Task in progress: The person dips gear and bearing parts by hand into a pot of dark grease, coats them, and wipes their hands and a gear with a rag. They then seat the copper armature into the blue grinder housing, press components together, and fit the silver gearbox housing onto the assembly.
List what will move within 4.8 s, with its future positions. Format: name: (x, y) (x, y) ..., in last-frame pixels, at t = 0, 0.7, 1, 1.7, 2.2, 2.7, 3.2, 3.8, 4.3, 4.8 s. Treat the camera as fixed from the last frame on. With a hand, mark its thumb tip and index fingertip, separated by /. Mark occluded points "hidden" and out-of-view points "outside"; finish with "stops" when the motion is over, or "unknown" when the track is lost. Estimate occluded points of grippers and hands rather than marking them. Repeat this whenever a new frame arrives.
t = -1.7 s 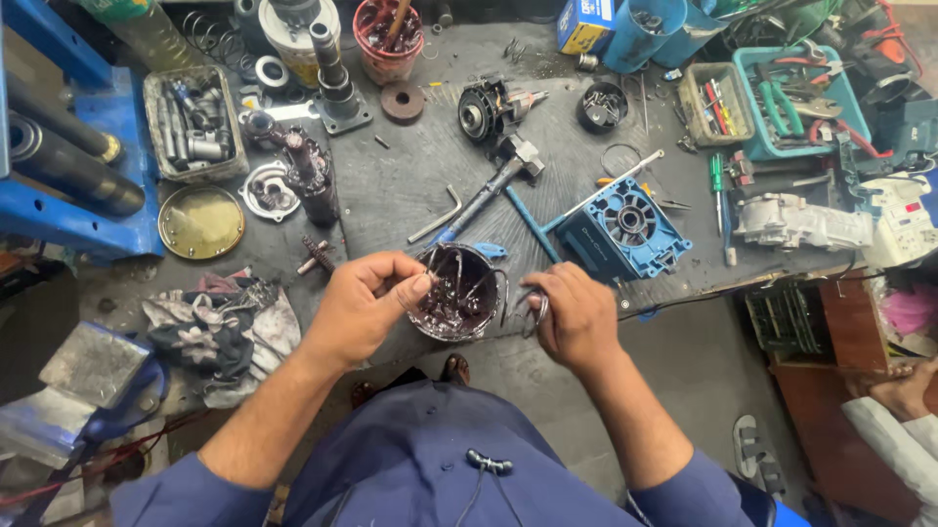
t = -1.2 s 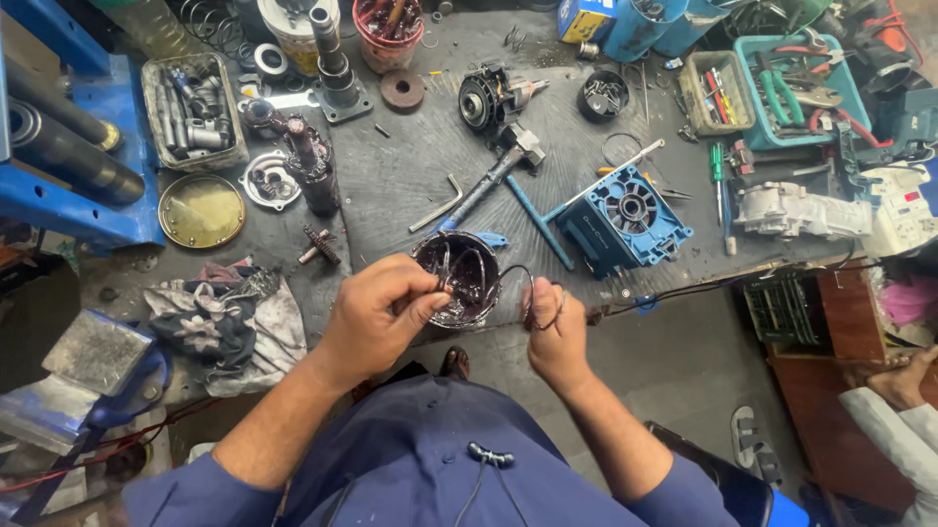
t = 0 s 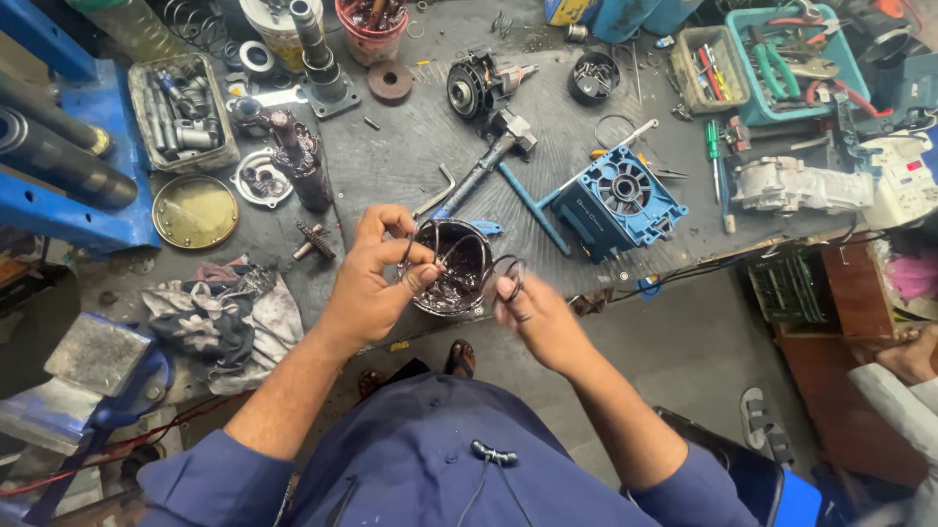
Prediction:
metal coil spring: (463, 266) (464, 273) (461, 261) (470, 258) (460, 242) (460, 239) (464, 239) (462, 240) (459, 238) (467, 224)
left hand: (438, 274)/(431, 265) (452, 286)/(443, 281) (446, 273)/(435, 213) (463, 281)/(443, 247) (446, 256)/(426, 248) (455, 266)/(455, 253) (461, 264)/(456, 255) (461, 270)/(457, 259) stops
right hand: (500, 295)/(490, 297) (492, 282)/(484, 316) (507, 272)/(512, 249) (511, 256)/(510, 278) (505, 258)/(506, 272) (512, 260)/(504, 286) (508, 253)/(512, 254) (502, 258)/(505, 264) (501, 260)/(503, 254) (498, 259)/(508, 251)

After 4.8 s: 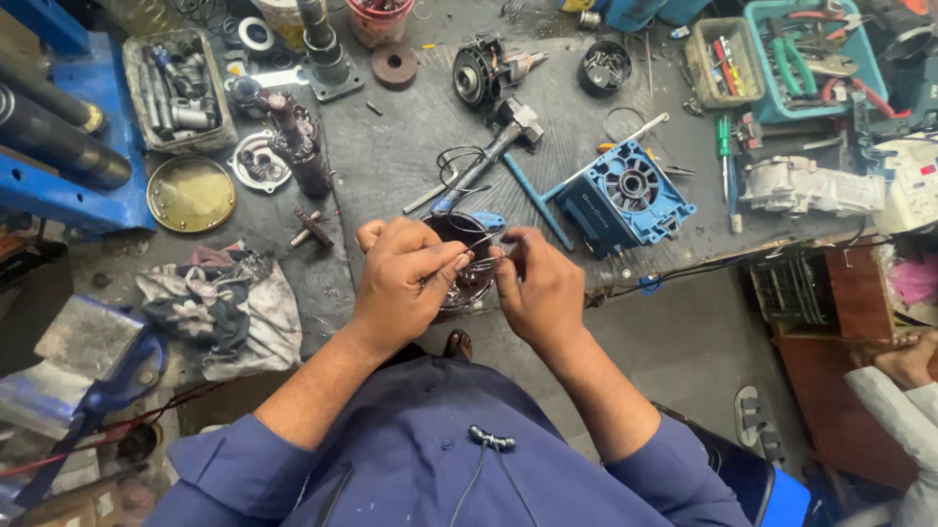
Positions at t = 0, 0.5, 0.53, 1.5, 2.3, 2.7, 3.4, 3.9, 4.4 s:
metal coil spring: (469, 217) (457, 218) (456, 220) (500, 264) (503, 240) (502, 236) (514, 237) (563, 248) (603, 259)
left hand: (466, 263)/(463, 253) (482, 274)/(483, 264) (481, 275)/(482, 266) (464, 324)/(457, 320) (455, 279)/(463, 276) (426, 246)/(449, 228) (464, 237)/(460, 252) (430, 284)/(433, 260) (393, 323)/(405, 282)
right hand: (499, 253)/(510, 245) (480, 251)/(488, 283) (480, 256)/(489, 284) (444, 208)/(473, 172) (572, 158)/(529, 166) (556, 145)/(528, 161) (586, 211)/(573, 191) (678, 244)/(654, 207) (711, 239)/(680, 219)

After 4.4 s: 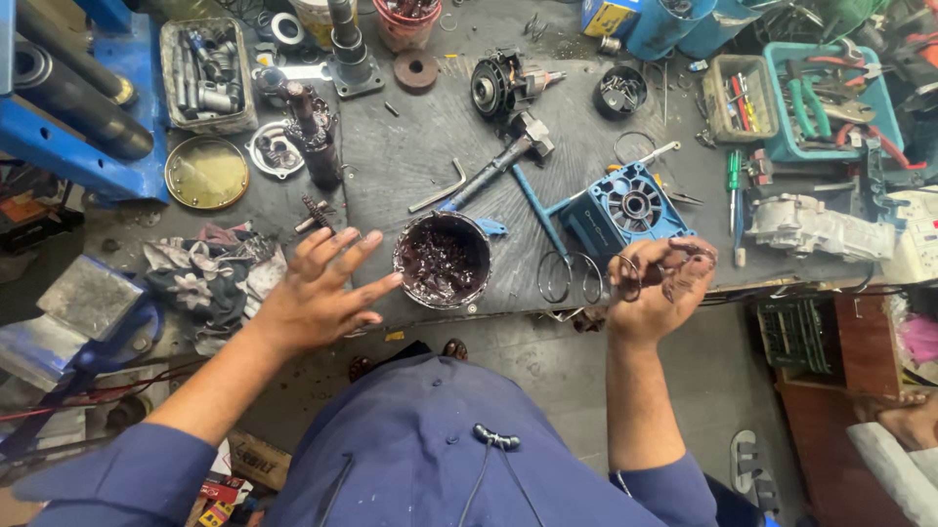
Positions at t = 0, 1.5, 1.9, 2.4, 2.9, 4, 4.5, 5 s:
metal coil spring: (598, 277) (520, 300) (418, 384) (408, 451) (380, 423) (352, 467) (397, 305) (393, 323)
light grey stained rag: (249, 281) (153, 312) (245, 504) (231, 468) (304, 458) (282, 444) (303, 396) (286, 414)
left hand: (385, 318)/(401, 278) (35, 303)/(19, 290) (261, 408)/(278, 384) (248, 420)/(271, 417) (362, 456)/(356, 389) (317, 353)/(372, 339) (336, 333)/(391, 322) (320, 316)/(347, 327)
right hand: (707, 267)/(678, 244) (603, 289)/(580, 255) (499, 389)/(493, 340) (476, 460)/(479, 414) (445, 452)/(424, 379) (428, 357)/(461, 314) (376, 407)/(379, 359) (386, 458)/(419, 376)

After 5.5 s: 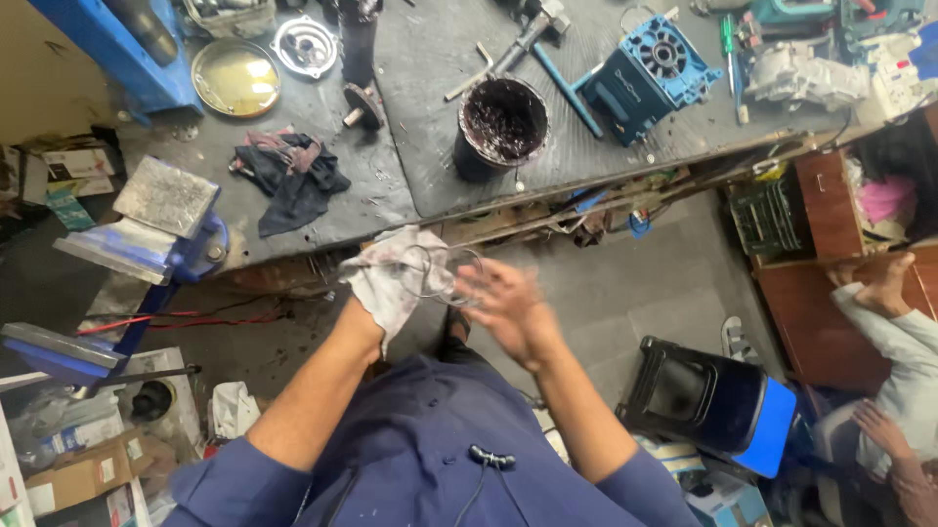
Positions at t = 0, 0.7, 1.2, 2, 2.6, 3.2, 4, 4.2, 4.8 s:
metal coil spring: (443, 274) (404, 309) (454, 292) (492, 322) (566, 242) (537, 225) (472, 268) (475, 266) (499, 274)
light grey stained rag: (393, 275) (437, 293) (435, 301) (468, 315) (518, 232) (505, 226) (464, 253) (455, 263) (470, 255)
left hand: (426, 252)/(442, 255) (427, 271)/(437, 254) (406, 272)/(414, 256) (470, 322)/(469, 274) (423, 224)/(484, 177) (434, 197)/(435, 176) (445, 258)/(454, 231) (456, 265)/(474, 255) (444, 265)/(455, 248)
right hand: (531, 267)/(486, 265) (465, 277)/(439, 271) (503, 286)/(457, 287) (519, 303)/(482, 298) (572, 245)/(556, 228) (584, 222)/(569, 206) (505, 268)/(490, 257) (519, 271)/(506, 249) (503, 277)/(482, 281)

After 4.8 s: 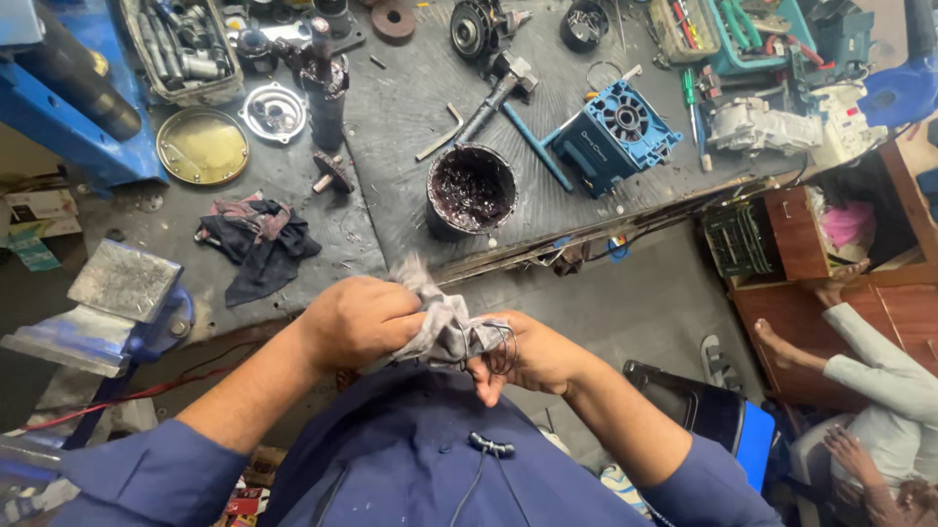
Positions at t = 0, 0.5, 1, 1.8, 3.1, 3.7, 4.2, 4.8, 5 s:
metal coil spring: (472, 341) (466, 328) (464, 324) (467, 353) (450, 322) (560, 372) (527, 336) (490, 294) (475, 300)
light grey stained rag: (443, 322) (449, 318) (445, 307) (439, 312) (431, 293) (486, 322) (454, 282) (470, 301) (467, 309)
left hand: (416, 337)/(426, 321) (442, 314)/(453, 294) (419, 298)/(426, 277) (432, 311)/(451, 277) (372, 263)/(391, 259) (513, 339)/(527, 309) (407, 260)/(430, 233) (446, 302)/(440, 263) (460, 314)/(451, 288)
right hand: (477, 341)/(457, 343) (503, 326)/(490, 301) (491, 333)/(479, 313) (485, 350)/(467, 344) (511, 298)/(513, 281) (469, 289)/(470, 265) (535, 268)/(483, 255) (559, 298)/(534, 270) (538, 306)/(506, 289)

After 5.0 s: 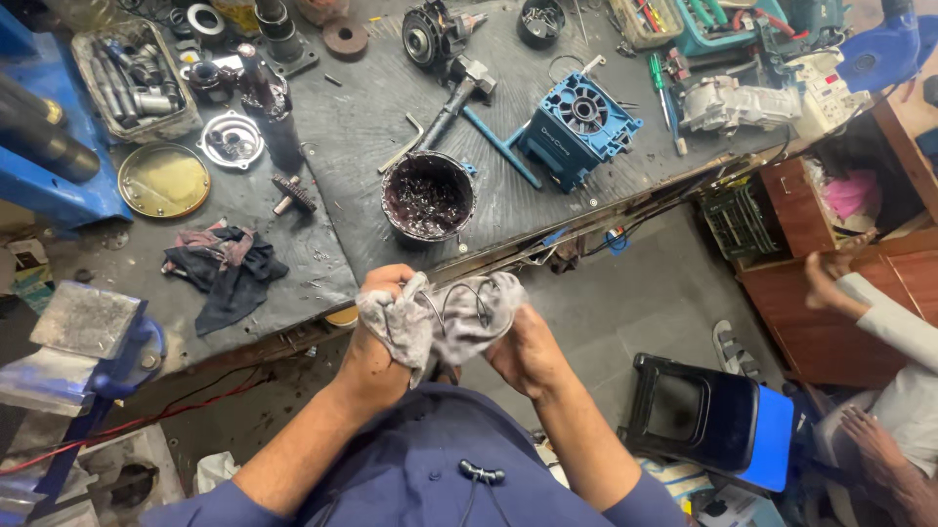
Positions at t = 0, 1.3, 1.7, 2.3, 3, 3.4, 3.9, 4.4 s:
metal coil spring: (444, 307) (465, 324) (488, 309) (537, 304) (482, 334) (473, 339) (440, 321) (405, 334)
light grey stained rag: (437, 318) (416, 319) (408, 286) (486, 299) (512, 316) (513, 333) (464, 327) (431, 335)
left hand: (427, 323)/(412, 298) (321, 278)/(347, 271) (301, 297)/(399, 239) (460, 322)/(469, 276) (491, 328)/(499, 311) (478, 324)/(505, 298) (445, 334)/(464, 322) (430, 345)/(442, 340)
right hand: (512, 308)/(481, 293) (504, 329)/(514, 317) (525, 329)/(518, 303) (559, 297)/(556, 292) (537, 317)/(532, 304) (514, 323)/(494, 318) (503, 315)/(491, 297) (492, 349)/(468, 328)

